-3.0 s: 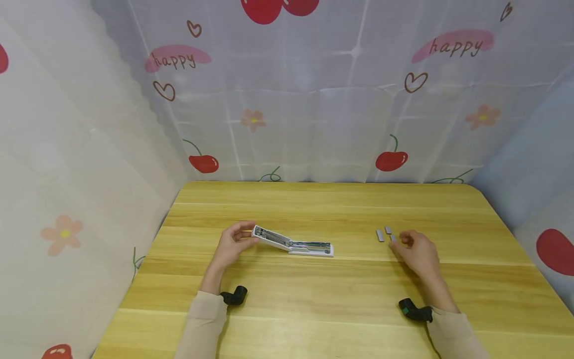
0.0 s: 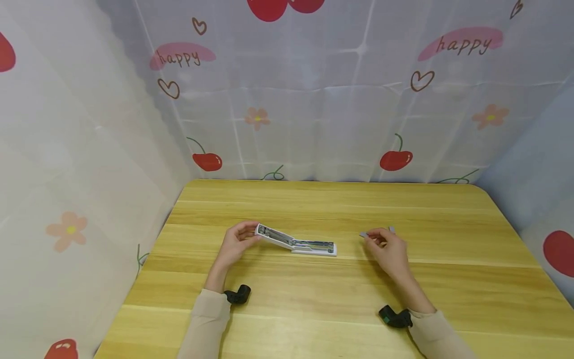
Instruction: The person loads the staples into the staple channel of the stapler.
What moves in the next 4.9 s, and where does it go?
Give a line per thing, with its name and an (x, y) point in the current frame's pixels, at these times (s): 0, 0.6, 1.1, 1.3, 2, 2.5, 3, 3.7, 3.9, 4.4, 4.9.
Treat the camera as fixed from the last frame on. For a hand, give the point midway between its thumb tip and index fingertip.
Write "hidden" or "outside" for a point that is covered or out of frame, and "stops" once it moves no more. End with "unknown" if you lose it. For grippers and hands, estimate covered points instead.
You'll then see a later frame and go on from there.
short silver staple strip: (364, 235) (338, 233) (317, 236) (315, 238) (310, 242) (309, 243) (305, 243) (305, 243) (305, 243) (305, 243) hidden
right hand: (369, 237) (342, 235) (321, 238) (318, 238) (315, 243) (313, 245) (309, 244) (311, 240) (317, 238) (350, 236) (382, 233)

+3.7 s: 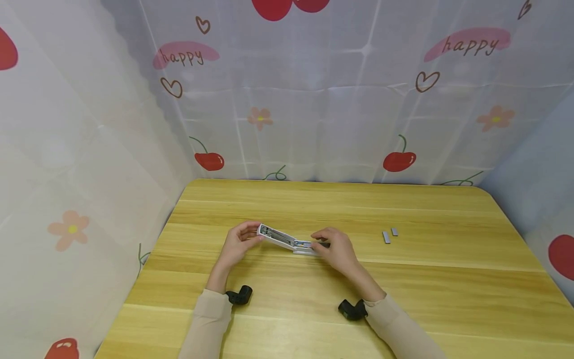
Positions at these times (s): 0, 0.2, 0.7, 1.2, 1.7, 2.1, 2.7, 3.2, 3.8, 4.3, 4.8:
long silver staple strip: (387, 237) (387, 237) (387, 237) (387, 237) (387, 237) (386, 237) (386, 236) (385, 237) (384, 235) (375, 235) (356, 233)
right hand: (313, 241) (319, 239) (353, 237) (385, 235) (391, 238) (390, 241) (390, 242) (393, 242) (392, 238) (383, 237) (362, 236)

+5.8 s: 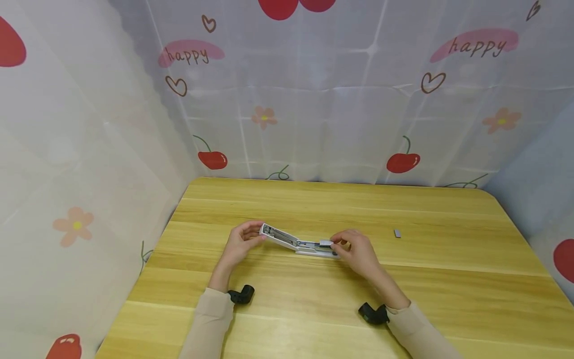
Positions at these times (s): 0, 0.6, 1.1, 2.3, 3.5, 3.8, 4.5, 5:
right hand: (333, 244) (331, 247) (328, 247) (329, 243) (400, 227) (401, 231) stops

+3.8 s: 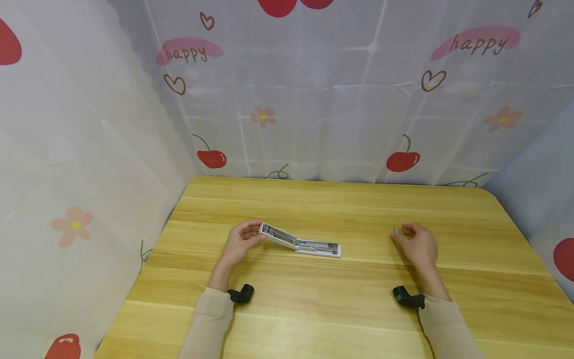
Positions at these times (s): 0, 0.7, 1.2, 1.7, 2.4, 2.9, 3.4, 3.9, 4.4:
short silver staple strip: (396, 232) (397, 232) (397, 232) (397, 229) (384, 229) (362, 232) (343, 238) (335, 243) (333, 245)
right hand: (401, 230) (400, 235) (402, 234) (403, 230) (389, 229) (367, 233) (348, 239) (341, 245) (338, 246)

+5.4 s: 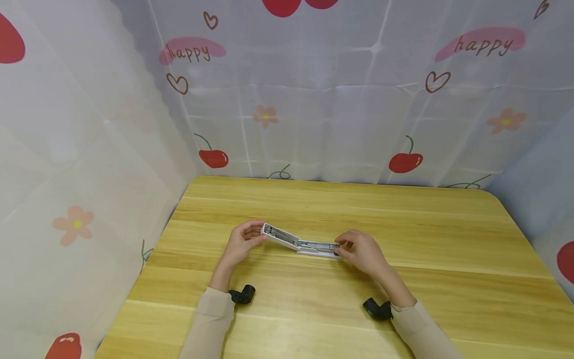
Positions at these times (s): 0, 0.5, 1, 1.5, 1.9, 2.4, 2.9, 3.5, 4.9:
white stapler: (300, 243) (301, 244) (300, 244) (300, 244) (301, 244) (301, 244) (300, 244) (301, 244) (312, 242)
left hand: (269, 230) (269, 230) (269, 230) (269, 230) (269, 230) (269, 231) (269, 231) (269, 230) (304, 222)

